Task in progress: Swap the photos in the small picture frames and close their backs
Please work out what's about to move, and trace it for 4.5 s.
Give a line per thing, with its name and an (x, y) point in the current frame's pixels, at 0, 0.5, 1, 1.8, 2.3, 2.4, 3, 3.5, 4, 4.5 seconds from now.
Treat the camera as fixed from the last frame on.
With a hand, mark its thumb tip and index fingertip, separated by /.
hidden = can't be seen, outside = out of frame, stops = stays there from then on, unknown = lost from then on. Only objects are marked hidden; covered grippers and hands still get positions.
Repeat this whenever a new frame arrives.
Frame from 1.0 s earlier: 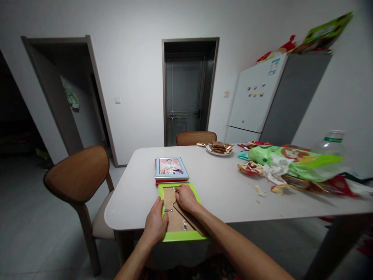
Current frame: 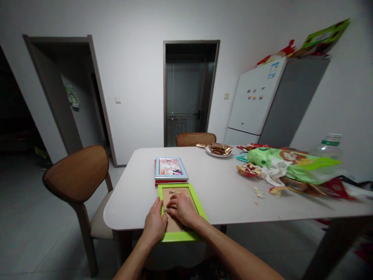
green picture frame: (181, 212) (181, 211) (183, 211) (185, 213) (183, 211) (182, 211) (185, 209) (182, 203) (182, 204) (189, 209)
brown backing board with stand: (181, 211) (181, 211) (184, 211) (177, 203) (139, 204) (138, 206) (135, 208) stops
photo of a woman in a yellow dress: hidden hidden hidden hidden (181, 210) (181, 210) (183, 207) (181, 197) (172, 194) (150, 211)
left hand: (164, 214)/(163, 200) (164, 214)/(163, 200) (164, 214)/(163, 200) (165, 206)/(163, 197) (133, 202)/(134, 202) (131, 203)/(132, 203) (154, 207)/(152, 194) (202, 223)/(197, 195) (174, 214)/(180, 196) (136, 209)/(137, 201)
right hand: (169, 210)/(168, 208) (170, 205)/(169, 203) (187, 229)/(180, 226) (182, 209)/(175, 198) (188, 202)/(187, 193) (194, 203)/(193, 195) (198, 198)/(197, 183) (189, 189)/(192, 175) (188, 190)/(191, 177) (200, 196)/(199, 186)

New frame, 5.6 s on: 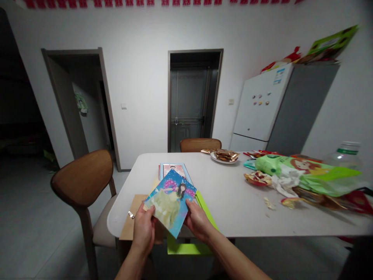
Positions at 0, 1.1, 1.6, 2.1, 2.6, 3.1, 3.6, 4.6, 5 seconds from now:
brown backing board with stand: (137, 216) (137, 216) (137, 216) (137, 216) (137, 216) (137, 216) (137, 216) (140, 213) (141, 209)
photo of a woman in a yellow dress: (170, 202) (176, 209) (189, 190) (196, 215) (190, 215) (192, 217) (190, 215) (189, 219) (189, 219)
left hand: (157, 204)/(155, 196) (167, 200)/(167, 195) (196, 214)/(197, 193) (179, 233)/(173, 215) (181, 235)/(173, 216) (181, 235)/(173, 217) (184, 240)/(178, 225) (134, 236)/(132, 219) (135, 230)/(135, 215)
right hand: (184, 199)/(180, 198) (187, 193)/(185, 188) (194, 189)/(187, 185) (202, 206)/(195, 201) (197, 206)/(191, 197) (198, 206)/(191, 199) (195, 201)/(192, 199) (138, 238)/(142, 220) (148, 223)/(144, 206)

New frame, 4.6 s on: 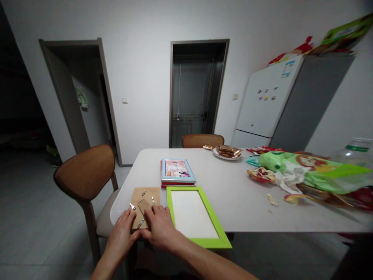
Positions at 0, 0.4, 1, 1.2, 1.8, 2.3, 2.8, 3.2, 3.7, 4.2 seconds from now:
brown backing board with stand: (144, 208) (145, 205) (193, 214) (193, 214) (195, 214) (194, 214) (195, 215) stops
left hand: (137, 229)/(135, 213) (138, 224)/(138, 209) (189, 237)/(185, 220) (189, 234)/(187, 226) (193, 255)/(184, 222) (194, 255)/(184, 223) (194, 254)/(185, 224) (194, 254)/(186, 224) (194, 258)/(186, 225) (193, 258)/(185, 225)
right hand: (142, 233)/(145, 215) (152, 218)/(147, 201) (207, 227)/(197, 215) (205, 228)/(196, 218) (199, 206)/(199, 208) (200, 202)/(199, 203) (203, 206)/(201, 210) (205, 208)/(203, 212) (209, 211)/(207, 215) (197, 199)/(192, 197)

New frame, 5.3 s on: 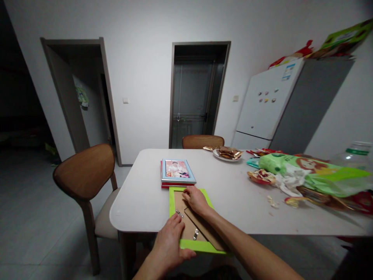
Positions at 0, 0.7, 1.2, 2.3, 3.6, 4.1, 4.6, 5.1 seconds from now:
green picture frame: (194, 219) (194, 219) (195, 219) (197, 215) (231, 194) stops
light blue picture frame: (178, 171) (178, 171) (178, 171) (178, 171) (178, 171) (178, 170) (174, 181) (198, 208)
pink photo of a man with paper insert: (177, 170) (177, 170) (177, 170) (177, 170) (177, 170) (178, 169) (174, 179) hidden
left hand: (193, 260)/(185, 225) (194, 258)/(188, 231) (192, 258)/(187, 232) (195, 246)/(201, 233) (220, 210)/(218, 198) (183, 193)/(179, 188) (173, 187)/(174, 185) (203, 243)/(209, 219)
right hand: (185, 194)/(184, 195) (180, 215)/(177, 218) (200, 237)/(198, 244) (229, 220)/(223, 211) (242, 192)/(241, 189) (186, 180)/(187, 175) (182, 198)/(178, 189) unknown

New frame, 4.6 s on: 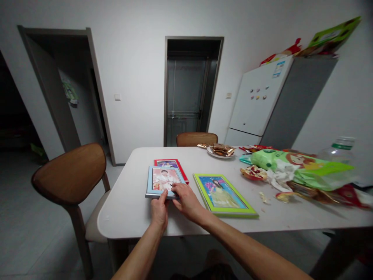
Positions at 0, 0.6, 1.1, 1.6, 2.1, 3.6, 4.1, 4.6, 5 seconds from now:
light blue picture frame: (167, 181) (191, 211) (185, 219) (184, 219) (182, 218) hidden (181, 215) (181, 216) (185, 233)
brown backing board with stand: hidden (195, 211) (187, 218) (186, 218) (182, 218) (191, 216) (188, 215) (184, 216) (180, 207)
left hand: (166, 188)/(167, 186) (196, 249)/(202, 223) (169, 226)/(163, 208) (164, 224)/(162, 207) (163, 224)/(160, 207) unknown

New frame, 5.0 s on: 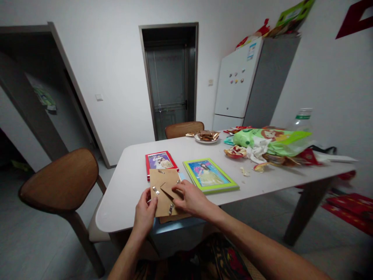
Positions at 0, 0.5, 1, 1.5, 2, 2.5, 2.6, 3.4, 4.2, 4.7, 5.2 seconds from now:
light blue picture frame: (176, 214) (174, 202) (175, 203) (174, 199) (173, 203) (163, 216) stops
brown backing board with stand: (167, 192) (128, 209) (121, 212) stops
pink photo of a man with paper insert: hidden (174, 201) (175, 200) (159, 191) (138, 197) (159, 190) (162, 183) (159, 186) (161, 189) (161, 192) (177, 197)
left hand: (156, 196)/(153, 188) (114, 211)/(113, 207) (143, 209)/(139, 197) (150, 204)/(150, 187) (125, 205)/(121, 200) (146, 202)/(142, 194) (148, 198)/(146, 192) (149, 189)/(149, 182) (150, 192)/(151, 191) (151, 193)/(152, 194) (168, 200)/(172, 200)
right hand: (175, 199)/(172, 191) (191, 200)/(190, 192) (192, 193)/(189, 178) (187, 191)/(187, 177) (190, 197)/(188, 187) (169, 185)/(168, 174) (171, 180)/(170, 169) (168, 186)/(165, 180) (169, 188)/(167, 189) (166, 184)/(163, 185) (164, 188)/(157, 188)

